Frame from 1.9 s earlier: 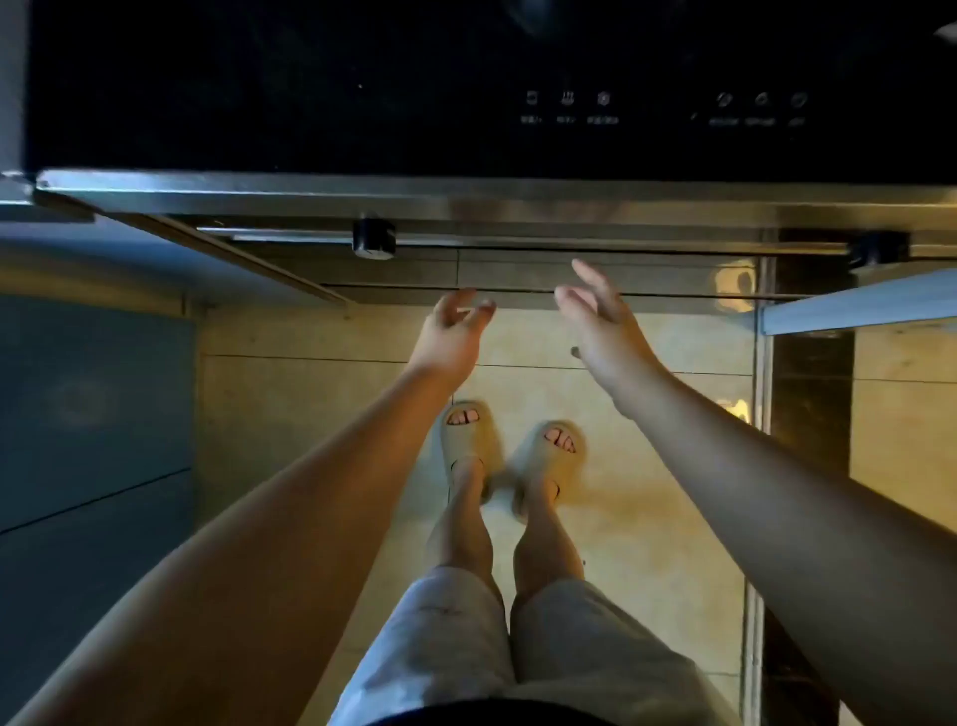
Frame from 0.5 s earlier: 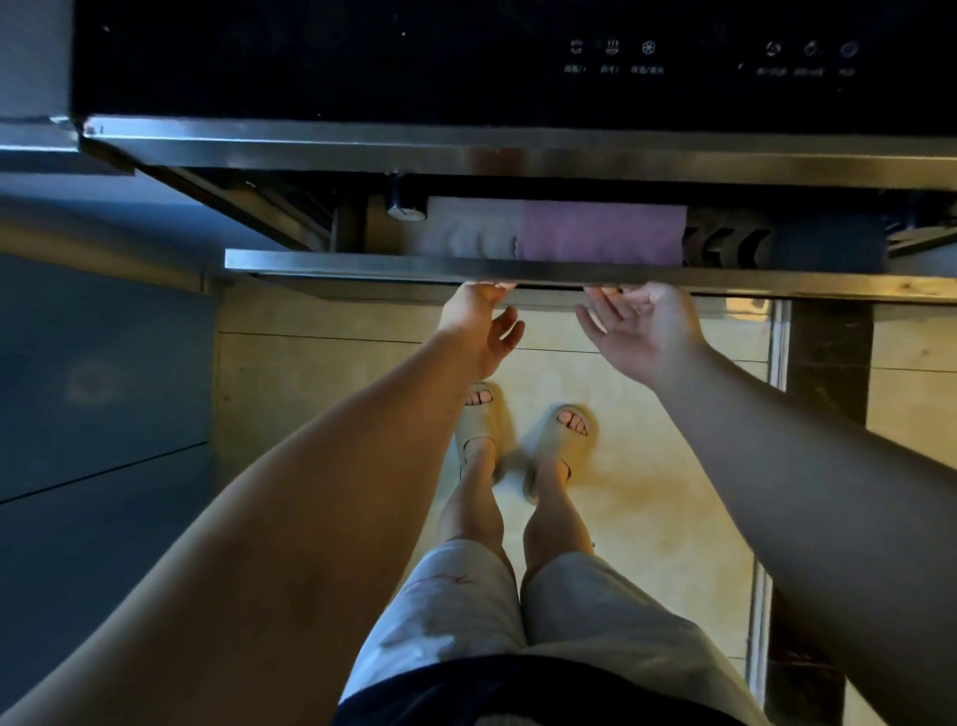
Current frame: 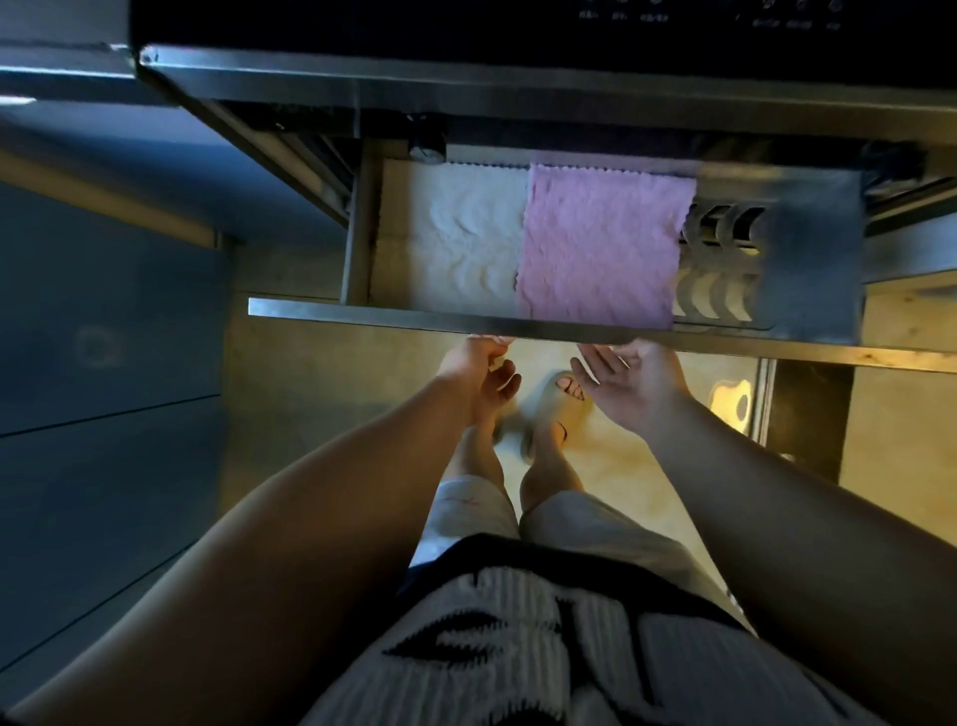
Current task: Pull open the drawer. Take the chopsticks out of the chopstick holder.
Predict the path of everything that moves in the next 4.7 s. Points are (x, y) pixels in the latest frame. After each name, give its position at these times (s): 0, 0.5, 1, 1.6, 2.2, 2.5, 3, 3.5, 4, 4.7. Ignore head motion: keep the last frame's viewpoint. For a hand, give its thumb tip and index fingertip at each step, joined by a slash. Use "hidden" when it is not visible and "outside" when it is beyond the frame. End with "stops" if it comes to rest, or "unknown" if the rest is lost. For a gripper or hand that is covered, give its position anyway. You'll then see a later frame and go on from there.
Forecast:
stainless steel drawer with cloth liners: (606, 262) (608, 300) (587, 296) (587, 296) (587, 296) hidden hidden hidden hidden hidden
left hand: (507, 356)/(511, 349) (504, 389)/(507, 390) (497, 380)/(492, 384) (311, 449)/(217, 398) outside outside outside outside outside outside
right hand: (606, 354)/(595, 332) (604, 395)/(593, 372) (584, 350)/(577, 341) (349, 418)/(283, 322) outside outside outside outside outside outside

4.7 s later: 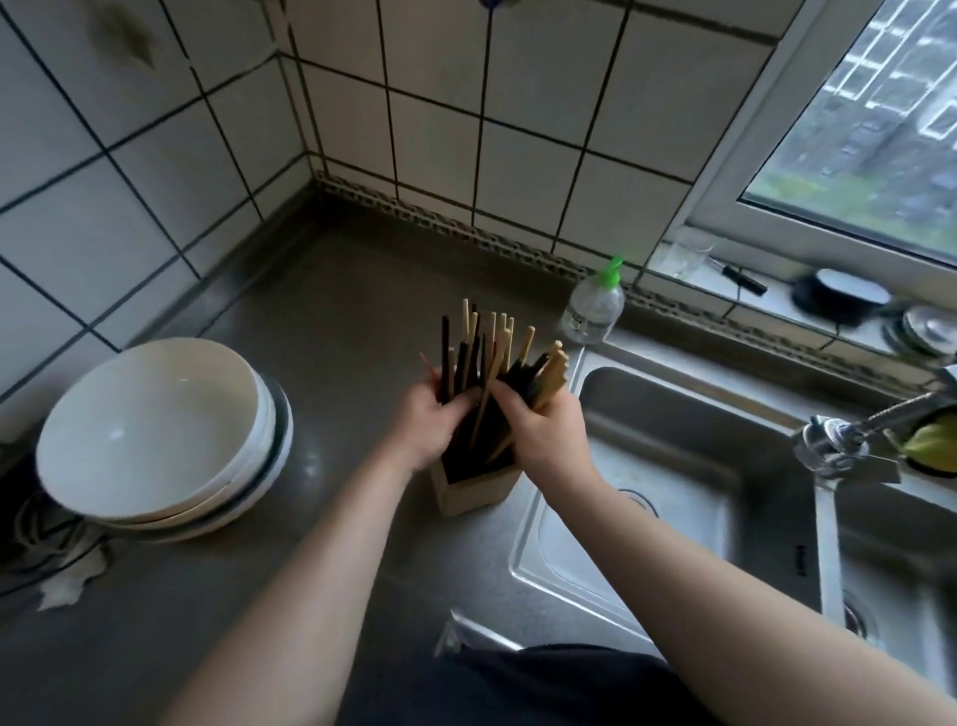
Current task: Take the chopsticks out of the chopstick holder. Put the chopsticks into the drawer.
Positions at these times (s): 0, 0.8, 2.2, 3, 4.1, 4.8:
bunch of black and wooden chopsticks: (456, 382) (434, 390) (552, 261) outside hidden hidden
bunch of teal and wooden chopsticks: (526, 397) (558, 403) (838, 294) outside hidden hidden
left hand: (476, 390)/(484, 381) (438, 361)/(446, 334) (569, 195)/(581, 150) outside unknown
right hand: (497, 383)/(498, 384) (565, 361)/(550, 355) (921, 204)/(890, 192) outside unknown

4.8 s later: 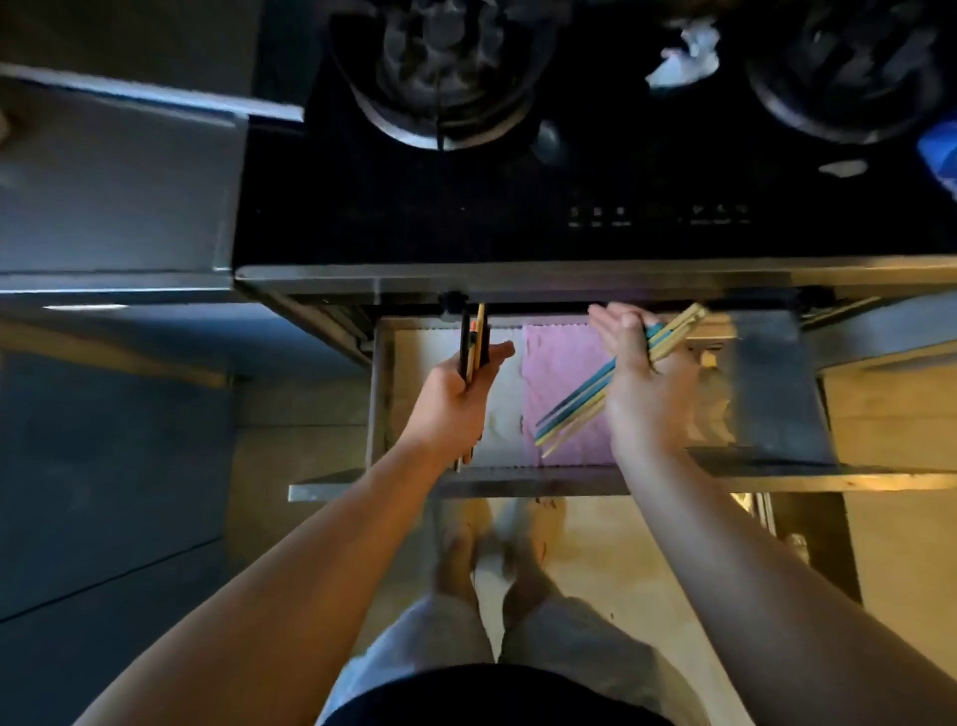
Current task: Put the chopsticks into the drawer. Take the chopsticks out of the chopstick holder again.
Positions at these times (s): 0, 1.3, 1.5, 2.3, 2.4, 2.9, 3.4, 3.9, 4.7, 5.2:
bunch of black and wooden chopsticks: (471, 382) (450, 382) (447, 396) (447, 396) (447, 396) (447, 396) hidden hidden hidden hidden
bunch of teal and wooden chopsticks: (618, 379) (476, 382) (475, 394) (475, 394) (475, 394) (475, 394) hidden hidden hidden hidden
left hand: (499, 352)/(509, 341) (454, 398)/(451, 389) (453, 410)/(438, 398) (393, 448)/(363, 392) (384, 466)/(345, 403) outside/(128, 697) outside unknown
right hand: (626, 319)/(605, 310) (492, 380)/(497, 376) (498, 391)/(503, 388) (478, 424)/(480, 357) (467, 437)/(466, 360) (304, 664)/(246, 576) outside unknown

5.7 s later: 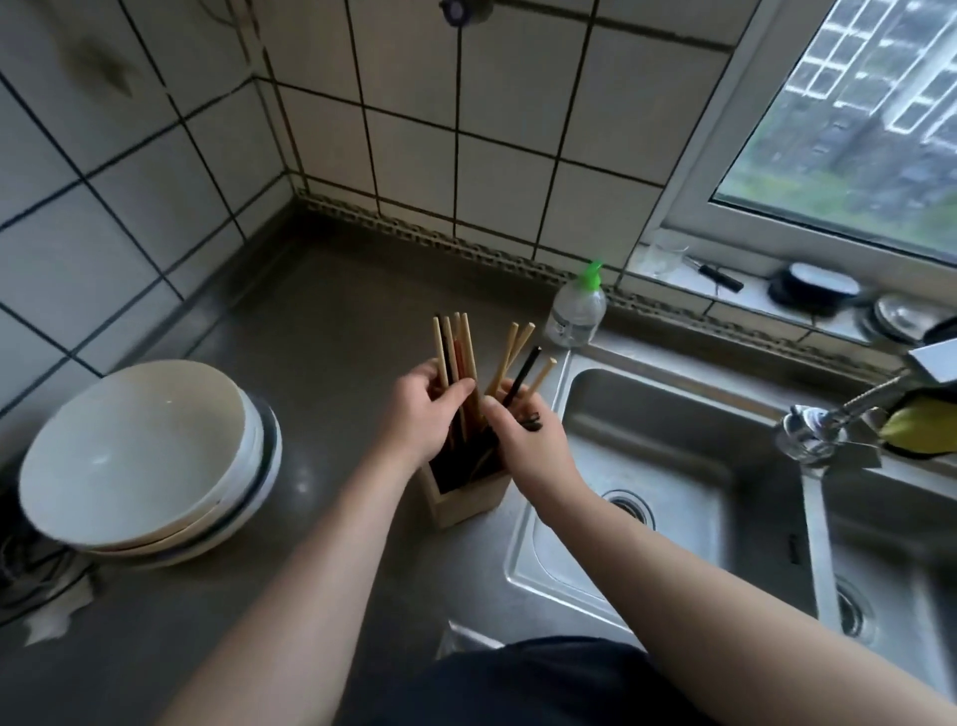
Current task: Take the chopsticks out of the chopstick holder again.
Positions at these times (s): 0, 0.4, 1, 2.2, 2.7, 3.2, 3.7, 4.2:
bunch of wooden, red and black chopsticks: (456, 382) (439, 385) (438, 404) (435, 393) (510, 327) outside outside hidden
bunch of wooden and dark green chopsticks: (511, 389) (502, 387) (522, 398) (632, 387) (831, 402) outside hidden hidden
left hand: (469, 377)/(469, 373) (457, 382)/(461, 383) (455, 406)/(460, 390) (456, 338)/(458, 390) (527, 245)/(541, 327) outside unknown
right hand: (483, 397)/(482, 393) (480, 378)/(475, 383) (513, 355)/(499, 384) (669, 309)/(641, 336) (925, 321)/(867, 342) outside unknown

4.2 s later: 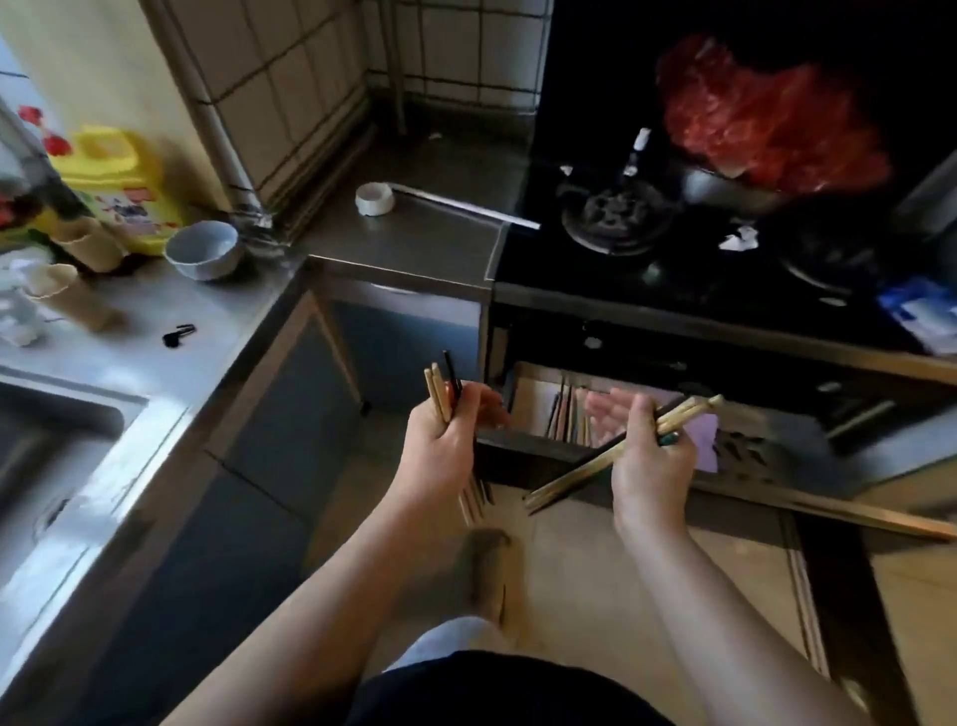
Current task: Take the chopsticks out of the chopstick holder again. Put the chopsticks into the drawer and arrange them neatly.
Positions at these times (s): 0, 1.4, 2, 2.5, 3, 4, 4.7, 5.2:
bunch of wooden, red and black chopsticks: (459, 439) (582, 402) (567, 421) stops
bunch of wooden and dark green chopsticks: (621, 454) (628, 415) (597, 435) (600, 429) (598, 432) (597, 434) (603, 424) (604, 427)
left hand: (471, 385)/(501, 405) (595, 392)/(599, 403) (567, 419)/(566, 414) (561, 436)/(557, 435) (567, 435)/(560, 441) (569, 430)/(561, 431) (574, 425)/(568, 430) (565, 423)/(563, 428)
right hand: (645, 397)/(608, 395) (626, 391)/(615, 399) (602, 432)/(601, 427) (596, 431)/(594, 429) (596, 431)/(600, 433) (593, 426)/(598, 432) stops

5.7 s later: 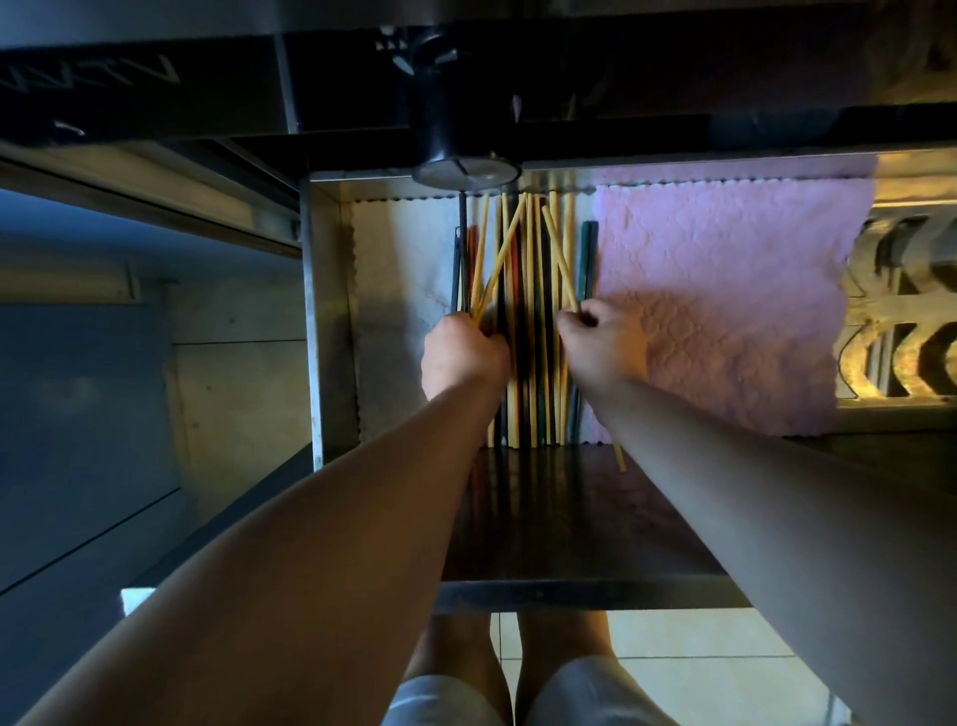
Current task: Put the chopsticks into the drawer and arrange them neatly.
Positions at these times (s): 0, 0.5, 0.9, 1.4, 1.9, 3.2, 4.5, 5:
bunch of wooden, red and black chopsticks: (481, 317) (473, 319) (477, 324) (481, 324) (488, 317) (456, 320) (457, 320) (468, 320)
bunch of wooden and dark green chopsticks: (576, 317) (570, 316) (586, 316) (578, 316) (596, 322) (561, 323) (570, 324) (589, 320)
left hand: (488, 328)/(480, 337) (476, 325)/(476, 332) (485, 329)/(491, 336) (508, 338)/(494, 337) (508, 329)/(502, 336) (459, 336)/(452, 339) (462, 327)/(453, 347) (480, 330)/(470, 329)
right hand: (561, 306)/(559, 310) (554, 304)/(563, 304) (578, 302)/(596, 299) (559, 298)/(572, 307) (578, 299)/(584, 322) (528, 307)/(532, 324) (540, 308)/(542, 324) (566, 292)/(555, 317)

